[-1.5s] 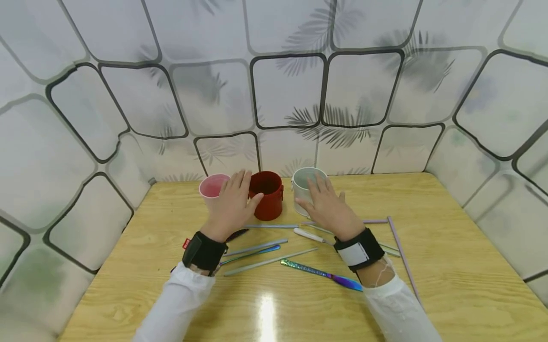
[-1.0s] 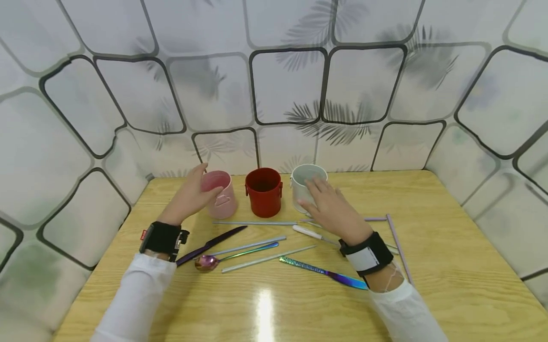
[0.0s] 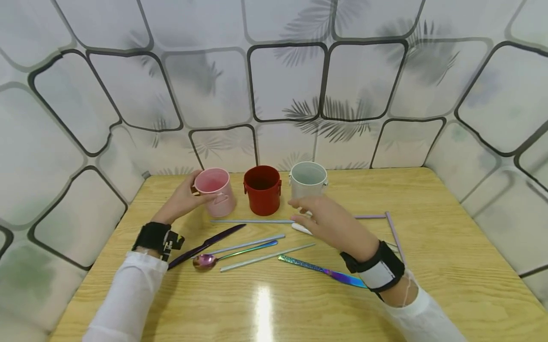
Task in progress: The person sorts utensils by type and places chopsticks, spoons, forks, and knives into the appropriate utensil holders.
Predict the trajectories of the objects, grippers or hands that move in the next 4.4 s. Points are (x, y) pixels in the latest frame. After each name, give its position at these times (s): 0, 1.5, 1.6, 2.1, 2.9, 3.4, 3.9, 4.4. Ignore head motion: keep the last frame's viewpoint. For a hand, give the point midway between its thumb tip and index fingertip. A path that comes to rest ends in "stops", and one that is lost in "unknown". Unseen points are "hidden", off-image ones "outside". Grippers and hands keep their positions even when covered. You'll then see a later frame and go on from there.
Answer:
iridescent table knife: (321, 270) (292, 260) (293, 260) (290, 260) (287, 257) (288, 259) (286, 259) (270, 225)
right hand: (290, 213) (301, 264) (301, 264) (300, 260) (298, 257) (299, 259) (295, 260) (277, 232)

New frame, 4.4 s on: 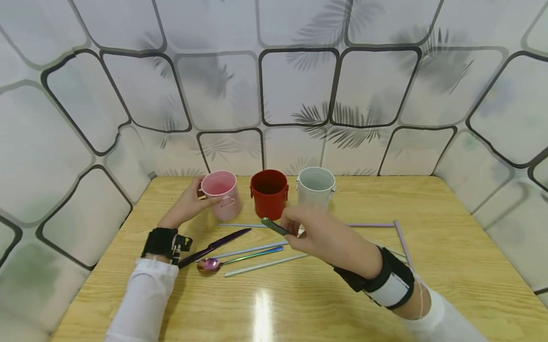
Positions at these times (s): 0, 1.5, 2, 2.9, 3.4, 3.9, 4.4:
iridescent table knife: (279, 229) (249, 171) (234, 165) (227, 175) (225, 180) (224, 186) (216, 191)
right hand: (285, 237) (250, 167) (235, 160) (226, 169) (225, 181) (225, 189) (219, 193)

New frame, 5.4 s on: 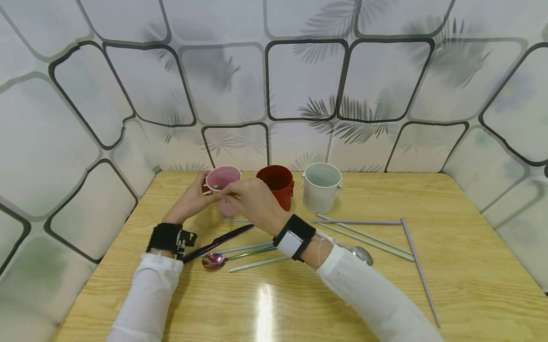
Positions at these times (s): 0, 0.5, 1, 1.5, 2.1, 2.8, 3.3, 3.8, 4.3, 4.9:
right hand: (222, 197) (226, 197) (238, 187) (221, 202) (208, 231) (216, 240) stops

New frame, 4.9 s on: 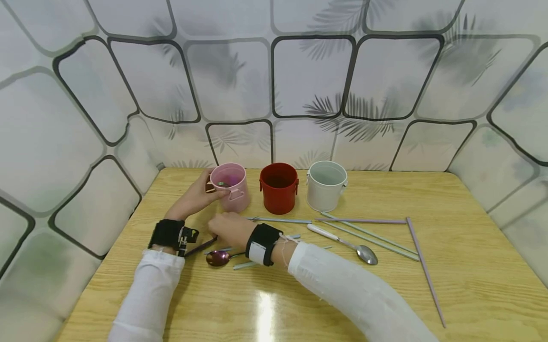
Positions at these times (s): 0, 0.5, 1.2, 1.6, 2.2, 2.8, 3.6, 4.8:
dark purple table knife: (213, 241) (214, 236) (219, 234) (222, 233) (237, 232) (260, 219) (267, 165) (244, 172)
right hand: (220, 238) (219, 232) (225, 227) (228, 227) (240, 227) (269, 214) (271, 161) (236, 177)

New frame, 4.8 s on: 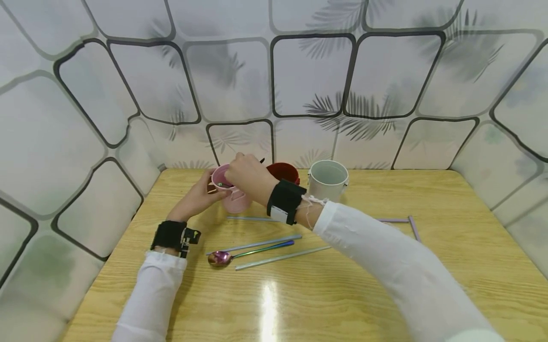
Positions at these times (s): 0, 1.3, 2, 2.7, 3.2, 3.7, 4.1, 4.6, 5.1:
dark purple table knife: (245, 172) hidden (229, 185) stops
right hand: (237, 177) (228, 190) (252, 177) (273, 185) (281, 188) (292, 188) (328, 181) (382, 180) (408, 187)

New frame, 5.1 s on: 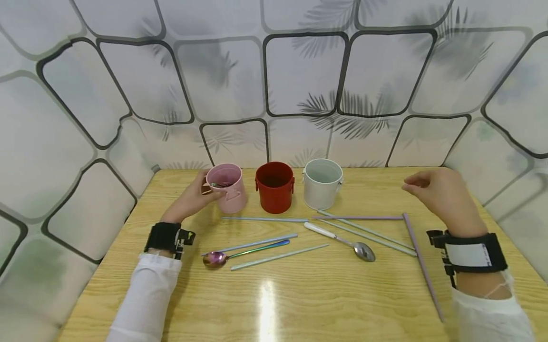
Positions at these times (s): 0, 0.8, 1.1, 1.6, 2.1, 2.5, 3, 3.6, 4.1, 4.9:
lilac chopstick: (420, 258) (420, 258) (420, 258) (420, 258) (420, 258) (420, 258) (420, 258) (420, 259) (421, 257) (430, 253)
left hand: (221, 181) (188, 156) (233, 159) (276, 169) (270, 175) (267, 175) stops
right hand: (402, 184) (407, 195) (408, 195) (409, 195) (408, 196) (404, 199) (408, 217) (405, 223) (405, 224) (412, 206)

